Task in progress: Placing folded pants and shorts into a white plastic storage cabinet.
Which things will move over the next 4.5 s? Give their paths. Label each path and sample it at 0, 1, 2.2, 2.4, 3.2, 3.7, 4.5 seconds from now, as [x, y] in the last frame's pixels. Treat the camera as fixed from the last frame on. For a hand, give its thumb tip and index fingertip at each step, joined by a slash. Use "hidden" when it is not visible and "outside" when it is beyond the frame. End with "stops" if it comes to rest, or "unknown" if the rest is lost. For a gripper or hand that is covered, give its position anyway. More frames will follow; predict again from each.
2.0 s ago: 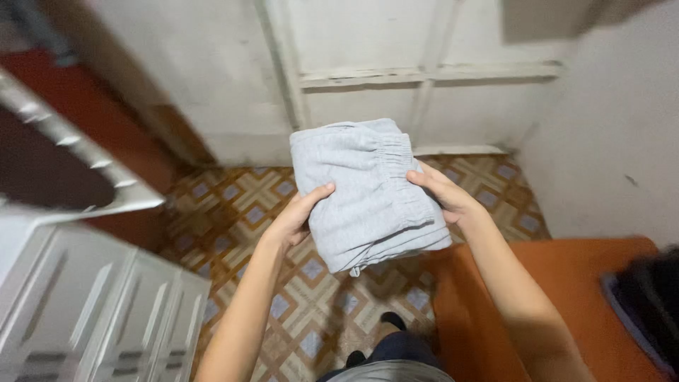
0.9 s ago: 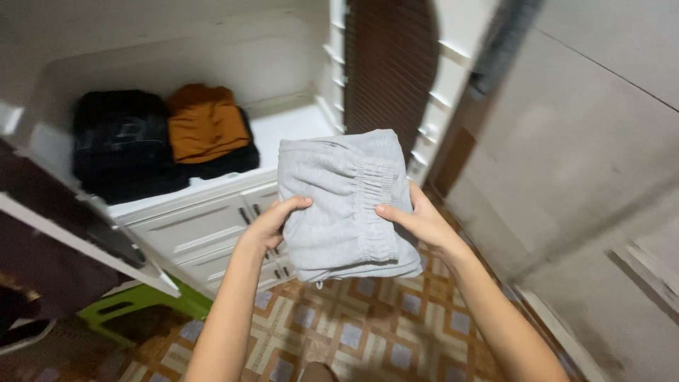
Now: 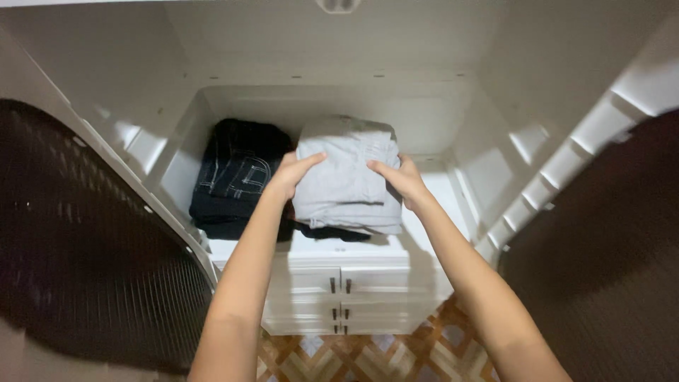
light gray folded shorts: [348, 177] [324, 165] [343, 214] [343, 214] [343, 214] [343, 214] hidden
left hand: [324, 156]/[324, 153] [344, 160]/[330, 136] [376, 225]/[355, 200] [399, 263]/[381, 238] [484, 357]/[471, 325] outside outside
right hand: [370, 163]/[392, 156] [347, 160]/[356, 147] [419, 242]/[420, 223] [445, 279]/[445, 258] [532, 377]/[530, 351] outside unknown

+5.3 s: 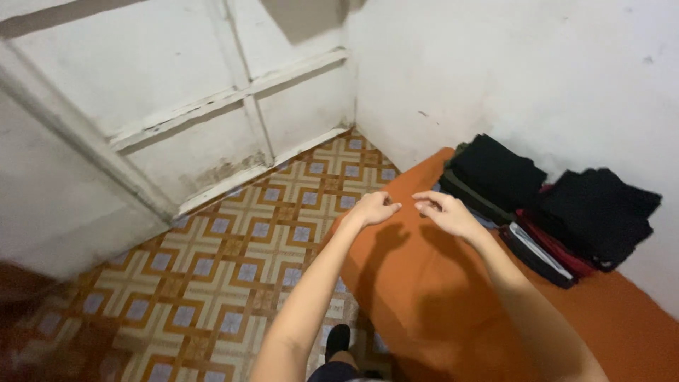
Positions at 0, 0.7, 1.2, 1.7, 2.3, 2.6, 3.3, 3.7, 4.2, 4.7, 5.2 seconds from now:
black folded pants: [496, 172] [496, 172] [496, 172] [497, 177] [501, 165] [518, 142] [456, 154] [387, 145] [259, 164] [107, 260] outside
left hand: [400, 206]/[389, 204] [458, 190]/[453, 190] [470, 192]/[468, 197] [484, 188]/[474, 202] [501, 157]/[500, 159] [512, 130]/[513, 136] [438, 126]/[440, 137] [360, 132]/[363, 138] [220, 183]/[216, 161] [62, 310]/[37, 276] outside
right hand: [419, 206]/[415, 198] [481, 195]/[481, 193] [494, 191]/[500, 181] [494, 194]/[493, 184] [518, 165]/[520, 161] [573, 157]/[566, 162] [511, 133]/[476, 144] [409, 134]/[401, 127] [284, 150]/[276, 146] [141, 227]/[141, 220] outside

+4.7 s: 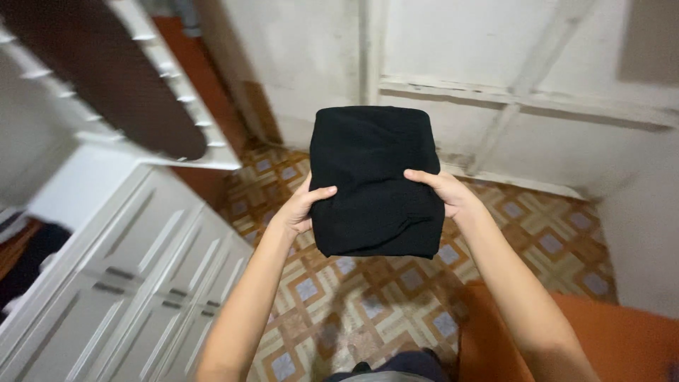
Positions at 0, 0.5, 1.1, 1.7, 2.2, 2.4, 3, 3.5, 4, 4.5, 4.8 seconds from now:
black folded pants: [376, 181] [210, 174] [49, 162] outside outside outside outside outside stops
left hand: [335, 192]/[331, 157] [191, 219]/[193, 193] [36, 217]/[40, 197] outside outside outside outside outside outside outside outside
right hand: [406, 174]/[402, 166] [247, 162]/[240, 144] [93, 142]/[95, 140] outside outside outside outside outside outside outside [35, 208]/[1, 199]

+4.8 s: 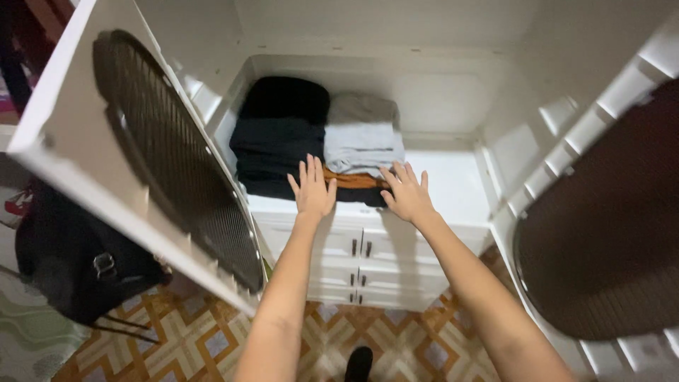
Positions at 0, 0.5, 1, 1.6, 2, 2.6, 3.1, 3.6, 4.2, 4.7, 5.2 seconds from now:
left hand: [334, 180]/[315, 157] [393, 236]/[383, 211] [471, 293]/[470, 258] outside outside unknown
right hand: [384, 194]/[382, 168] [430, 247]/[430, 219] [492, 310]/[501, 276] outside outside unknown

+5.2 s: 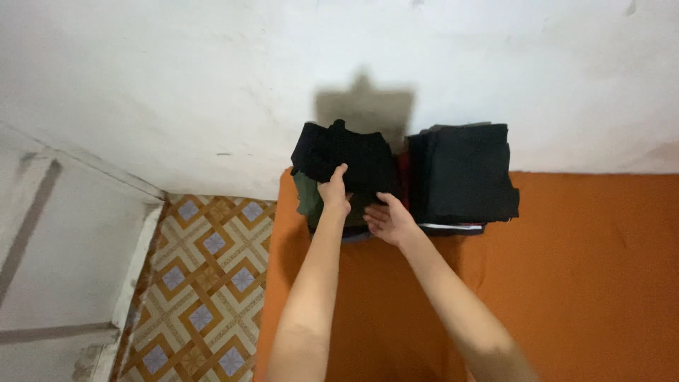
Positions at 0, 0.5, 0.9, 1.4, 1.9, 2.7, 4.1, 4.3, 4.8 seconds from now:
black folded drawstring shorts: [346, 159] [350, 199] [339, 289] outside outside outside hidden hidden hidden
left hand: [343, 165]/[327, 167] [340, 200]/[335, 192] [320, 340]/[323, 302] outside outside unknown
right hand: [379, 193]/[371, 205] [420, 210]/[431, 198] [429, 252]/[387, 227] [348, 340]/[305, 351] outside unknown

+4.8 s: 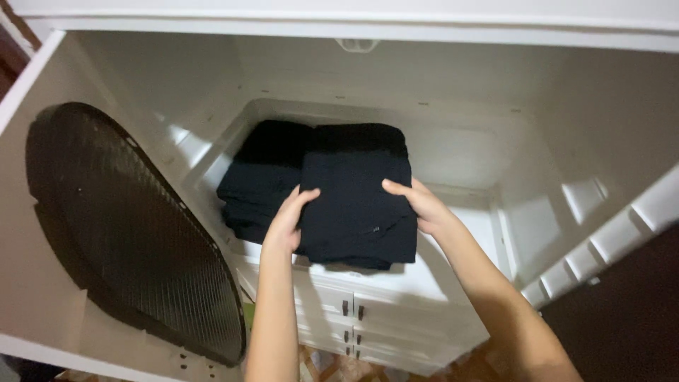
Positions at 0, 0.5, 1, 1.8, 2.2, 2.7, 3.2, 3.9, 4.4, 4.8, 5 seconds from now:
left hand: [318, 188]/[319, 179] [324, 173]/[312, 161] [371, 178]/[363, 159] [369, 186]/[357, 170] [374, 233]/[354, 204] [413, 311]/[403, 272] outside outside outside unknown
right hand: [384, 184]/[384, 175] [381, 170]/[399, 165] [371, 185]/[376, 168] [377, 195]/[386, 179] [378, 251]/[393, 221] [428, 325]/[436, 296] outside outside outside unknown

